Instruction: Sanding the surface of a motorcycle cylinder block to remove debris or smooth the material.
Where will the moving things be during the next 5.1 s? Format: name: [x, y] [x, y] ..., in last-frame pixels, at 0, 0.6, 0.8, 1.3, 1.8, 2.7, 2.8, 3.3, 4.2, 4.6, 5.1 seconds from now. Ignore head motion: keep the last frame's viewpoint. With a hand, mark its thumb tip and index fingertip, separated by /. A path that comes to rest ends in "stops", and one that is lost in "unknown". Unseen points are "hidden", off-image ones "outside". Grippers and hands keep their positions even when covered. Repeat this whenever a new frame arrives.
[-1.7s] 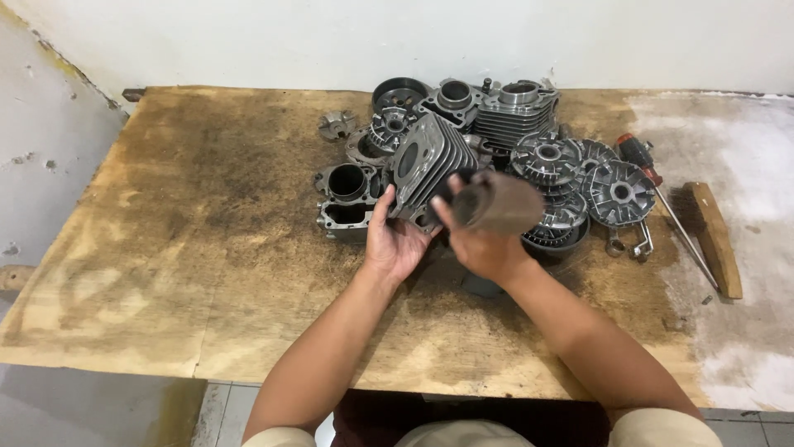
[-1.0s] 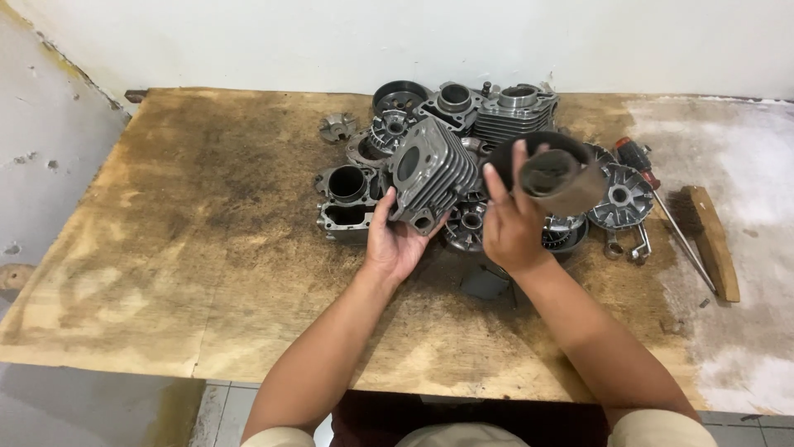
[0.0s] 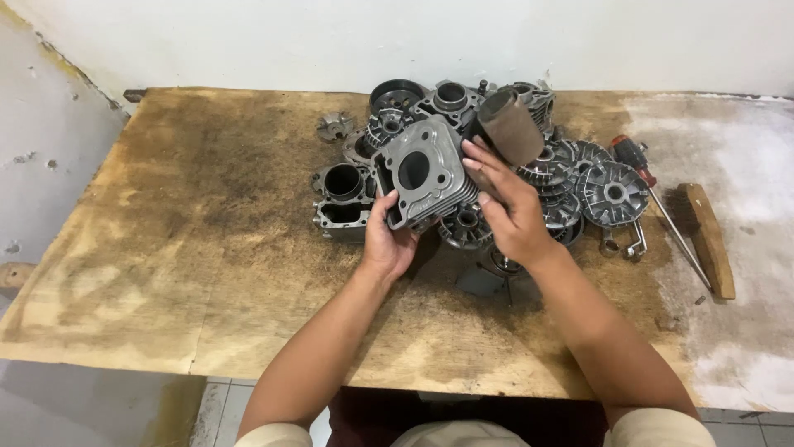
finned metal cylinder block: [422, 173] [435, 212] [440, 215] [440, 211] [437, 212] [434, 221] [431, 223] [436, 221] [428, 227] [421, 226] [419, 234]
brown roll of sandpaper: [504, 130] [510, 169] [499, 178] [497, 182] [503, 168] [501, 183] [491, 204] [507, 177] [493, 186] [488, 184] [483, 204]
left hand: [395, 192]/[395, 178] [412, 218]/[382, 185] [423, 229]/[388, 182] [439, 243]/[395, 187] [442, 247]/[388, 187] [440, 250]/[407, 205] [443, 252]/[409, 207] [442, 248]/[412, 204] [436, 255]/[406, 210] [426, 255]/[396, 211] [424, 265]/[402, 212]
right hand: [477, 193]/[459, 161] [490, 208]/[483, 171] [494, 213]/[489, 179] [489, 211]/[494, 176] [494, 204]/[493, 171] [465, 245]/[444, 226] [458, 261]/[437, 246] [486, 229]/[468, 210] [467, 243]/[443, 221] [463, 240]/[441, 215] [441, 270]/[426, 233]

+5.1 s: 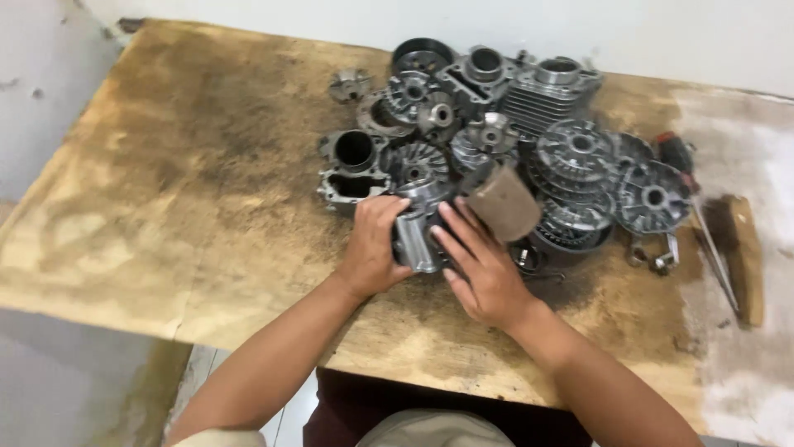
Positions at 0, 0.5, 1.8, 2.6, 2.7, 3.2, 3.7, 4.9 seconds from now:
brown roll of sandpaper: [499, 202] [502, 193] [518, 186] [491, 202] [511, 192] [502, 201] [513, 201] [525, 213]
right hand: [444, 269]/[431, 229] [450, 262]/[438, 222] [466, 237]/[456, 202] [441, 259]/[423, 229] [458, 241]/[440, 212] [450, 256]/[435, 226] [465, 254]/[446, 231] [469, 279]/[457, 251]

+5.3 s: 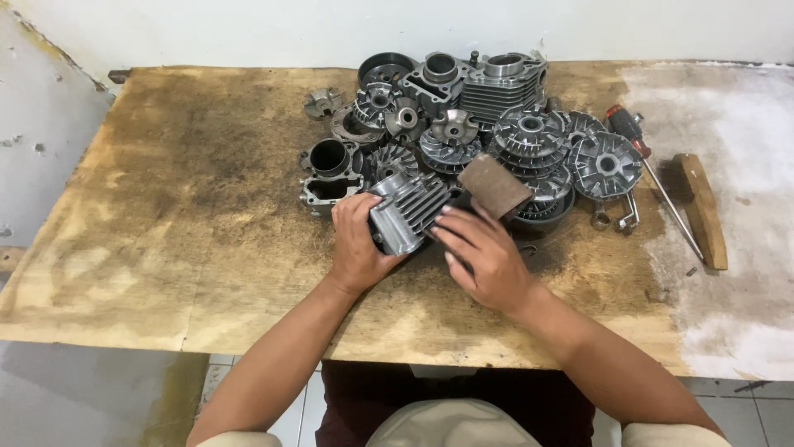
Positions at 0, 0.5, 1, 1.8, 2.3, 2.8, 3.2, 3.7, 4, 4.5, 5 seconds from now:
brown roll of sandpaper: [490, 189] [493, 187] [490, 188] [482, 180] [482, 177] [485, 169] [478, 181] [480, 173] [458, 186] [469, 185] [481, 174]
right hand: [448, 252]/[435, 230] [449, 248]/[440, 228] [447, 246]/[441, 228] [442, 239]/[429, 215] [440, 234]/[426, 206] [440, 227]/[424, 199] [433, 239]/[417, 207] [434, 232]/[421, 200] [425, 257]/[406, 225] [429, 240]/[414, 211] [435, 227]/[421, 196]

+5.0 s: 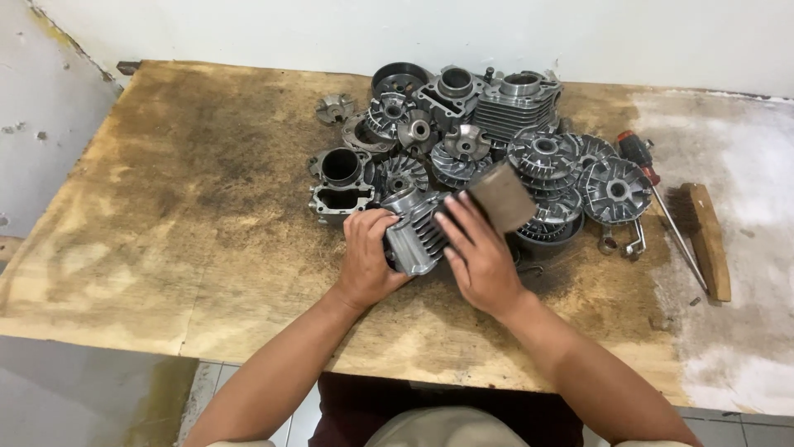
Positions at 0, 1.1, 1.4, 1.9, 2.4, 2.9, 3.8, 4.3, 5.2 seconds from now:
brown roll of sandpaper: [498, 199] [501, 194] [500, 208] [506, 210] [513, 211] [516, 208] [499, 191] [489, 186] [502, 172]
right hand: [447, 248]/[435, 216] [446, 244]/[435, 214] [450, 255]/[436, 227] [457, 258]/[441, 232] [464, 255]/[449, 228] [459, 257]/[447, 229] [453, 244]/[439, 215] [432, 238]/[421, 204] [450, 218]/[439, 187]

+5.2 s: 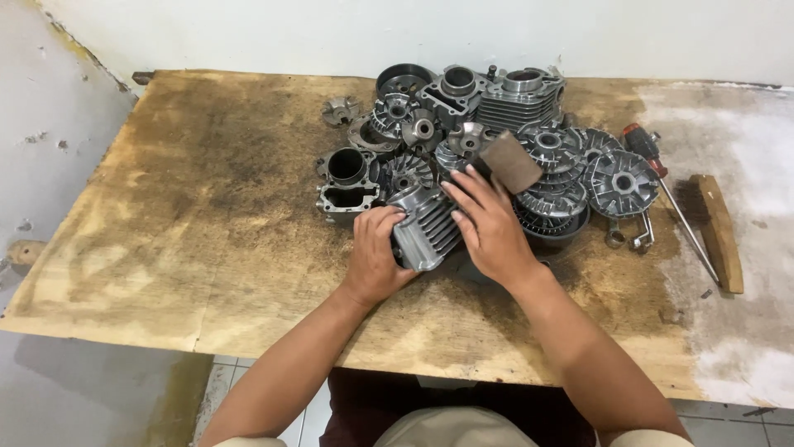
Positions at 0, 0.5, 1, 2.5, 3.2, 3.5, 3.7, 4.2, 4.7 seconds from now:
brown roll of sandpaper: [505, 165] [497, 161] [496, 168] [463, 220] [482, 187] [472, 197] [477, 188] [474, 204] [463, 204]
right hand: [454, 212]/[442, 182] [455, 217]/[439, 190] [462, 216]/[449, 189] [414, 273]/[397, 248] [428, 240]/[416, 212] [428, 240]/[414, 217] [427, 242]/[413, 218] [415, 255]/[403, 231] [414, 262]/[401, 237]

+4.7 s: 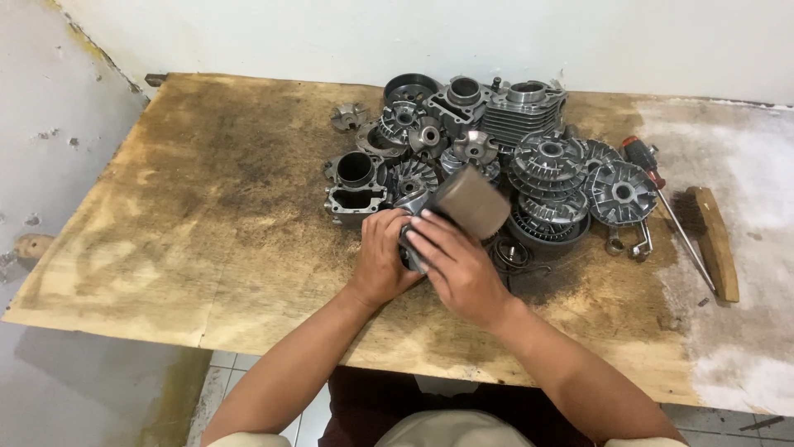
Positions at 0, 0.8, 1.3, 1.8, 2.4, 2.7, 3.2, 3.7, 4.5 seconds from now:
finned metal cylinder block: [416, 226] [429, 227] [423, 219] [412, 191] [426, 186] [422, 191] [417, 188] stops
brown roll of sandpaper: [469, 205] [513, 194] [520, 189] [529, 152] [527, 160] [521, 172] [514, 187] [502, 182] [481, 194]
left hand: [431, 255]/[412, 218] [434, 255]/[411, 216] [432, 246]/[398, 211] [441, 226]/[376, 177] [442, 200]/[387, 174] [425, 192]/[382, 171] [407, 191]/[373, 171] [389, 200]/[373, 187] [389, 194]/[375, 179]
right hand: [420, 260]/[407, 235] [462, 232]/[455, 206] [466, 237]/[454, 207] [460, 208]/[452, 175] [454, 206]/[449, 177] [458, 209]/[453, 181] [454, 218]/[443, 192] [435, 223]/[425, 184] [440, 229]/[413, 195]

